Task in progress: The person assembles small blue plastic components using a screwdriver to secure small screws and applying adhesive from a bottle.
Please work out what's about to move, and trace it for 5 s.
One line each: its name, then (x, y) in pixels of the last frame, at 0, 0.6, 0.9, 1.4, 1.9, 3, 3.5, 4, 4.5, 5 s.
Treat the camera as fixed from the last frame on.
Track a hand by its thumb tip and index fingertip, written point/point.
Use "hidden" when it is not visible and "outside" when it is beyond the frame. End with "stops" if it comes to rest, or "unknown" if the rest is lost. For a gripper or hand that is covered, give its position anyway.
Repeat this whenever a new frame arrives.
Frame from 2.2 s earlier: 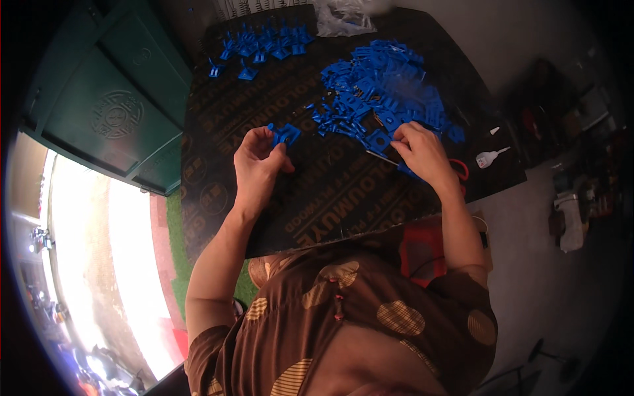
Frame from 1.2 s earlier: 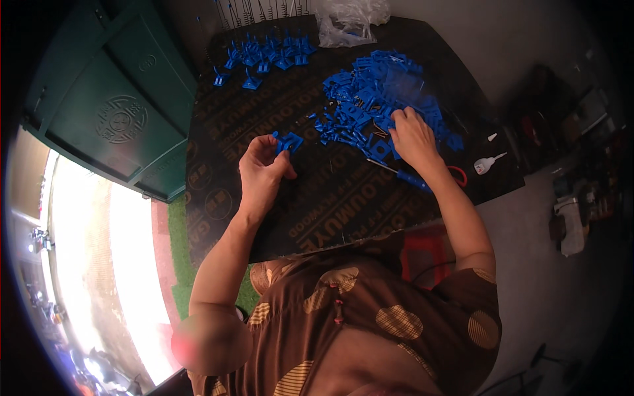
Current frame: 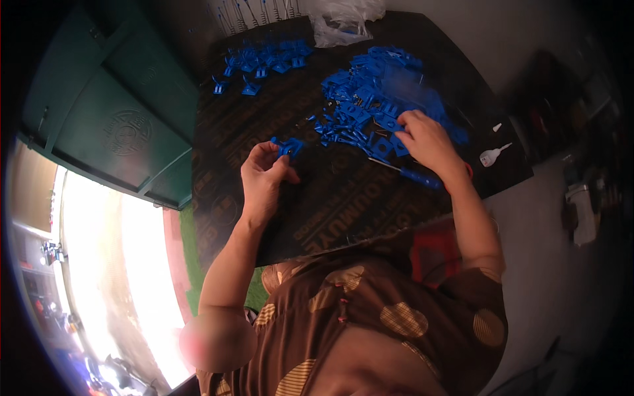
blue-handled screwdriver: (404, 172) (404, 172) (384, 168) (343, 180) (341, 180) (335, 183) (343, 180) (350, 180) (345, 182) (343, 181)
left hand: (285, 156)/(282, 149) (287, 156)/(282, 148) (290, 158)/(284, 147) (295, 159)/(286, 146) (295, 159)/(287, 147) (295, 159)/(288, 145) (299, 159)/(288, 146) (304, 162)/(292, 145) (298, 159)/(290, 146) (297, 159)/(289, 148)
right hand: (401, 133)/(404, 125) (419, 184)/(421, 173) (399, 183)/(400, 170) (359, 193)/(357, 178) (357, 193)/(354, 178) (348, 198)/(349, 181) (355, 191)/(356, 179) (363, 194)/(364, 181) stops

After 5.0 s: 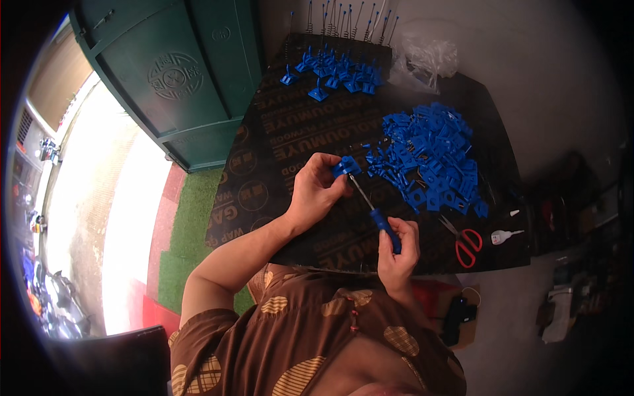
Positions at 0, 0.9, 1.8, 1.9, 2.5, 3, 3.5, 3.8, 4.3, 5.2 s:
blue-handled screwdriver: (375, 214) (372, 209) (366, 207) (367, 207) (366, 207) (365, 205) (364, 208) (363, 207) (366, 210) (366, 202)
left hand: (344, 178)/(341, 164) (343, 173)/(339, 161) (338, 171)/(332, 159) (338, 171)/(332, 159) (338, 171)/(333, 161) (337, 171)/(332, 160) (335, 173)/(331, 161) (337, 172)/(331, 161) (339, 174)/(333, 163) (335, 169)/(329, 158)
right hand: (387, 231)/(392, 220) (387, 227)/(391, 214) (374, 235)/(380, 216) (375, 233)/(378, 217) (377, 234)/(382, 216) (383, 229)/(381, 216) (371, 238)/(374, 217) (378, 233)/(376, 221) (380, 242)/(384, 222) (386, 232)/(389, 219)

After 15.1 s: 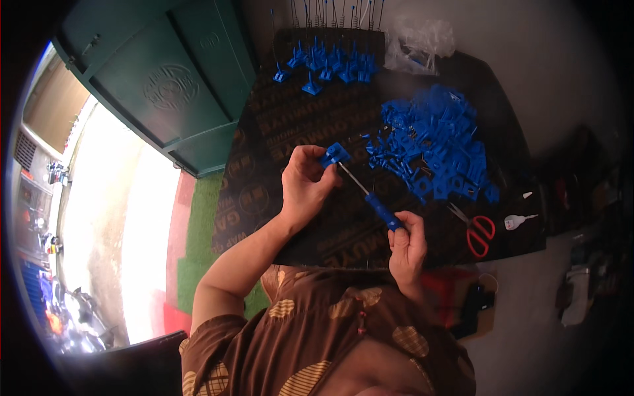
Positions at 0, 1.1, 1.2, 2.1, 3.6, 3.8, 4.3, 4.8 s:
small blue plastic assembly: (335, 154) (333, 155) (333, 154) (334, 153) (322, 224) (321, 225) (322, 224) (327, 213)
blue-handled screwdriver: (371, 197) (367, 195) (368, 195) (370, 196) (372, 264) (371, 268) (369, 262) (367, 253)
left hand: (332, 167)/(324, 153) (334, 166)/(322, 154) (334, 166)/(322, 153) (332, 167)/(322, 153) (322, 242)/(329, 209) (323, 243)/(328, 210) (324, 241)/(329, 211) (334, 231)/(340, 203)
right hand: (397, 227)/(397, 216) (391, 226)/(392, 217) (391, 224)/(390, 218) (389, 228)/(393, 216) (393, 279)/(403, 265) (392, 281)/(400, 270) (392, 273)/(387, 278) (386, 265)/(382, 266)

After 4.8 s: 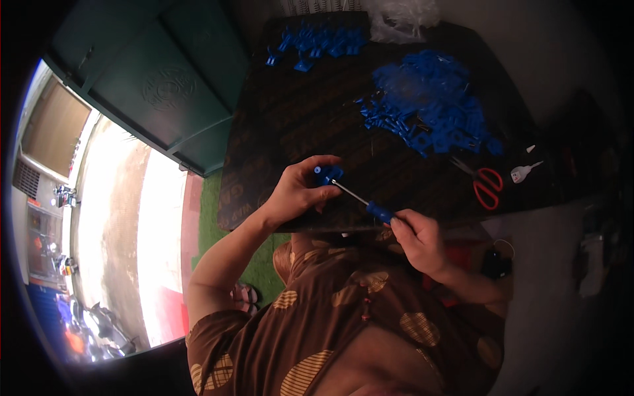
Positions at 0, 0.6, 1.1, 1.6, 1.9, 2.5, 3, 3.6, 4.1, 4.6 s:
small blue plastic assembly: (328, 174) (332, 164) (327, 158) (332, 155) (332, 153) (331, 152) (325, 152) stops
blue-handled screwdriver: (371, 207) (411, 184) (416, 170) stops
left hand: (336, 191)/(340, 164) (329, 175)/(337, 155) (319, 167)/(327, 139) (318, 162)/(316, 143) (331, 160)/(328, 141) (326, 160)/(321, 139) (326, 161)/(324, 144) (320, 165)/(322, 142) (319, 156)/(313, 131) (311, 144)/(307, 130)
right hand: (394, 221)/(390, 224) (427, 200)/(432, 191) (430, 186)/(436, 173) (426, 180)/(436, 166) (426, 182)/(438, 166) (453, 181)/(459, 169) (494, 168)/(490, 163) (491, 136)/(490, 136) (478, 130)/(479, 144) (479, 133)/(478, 138)

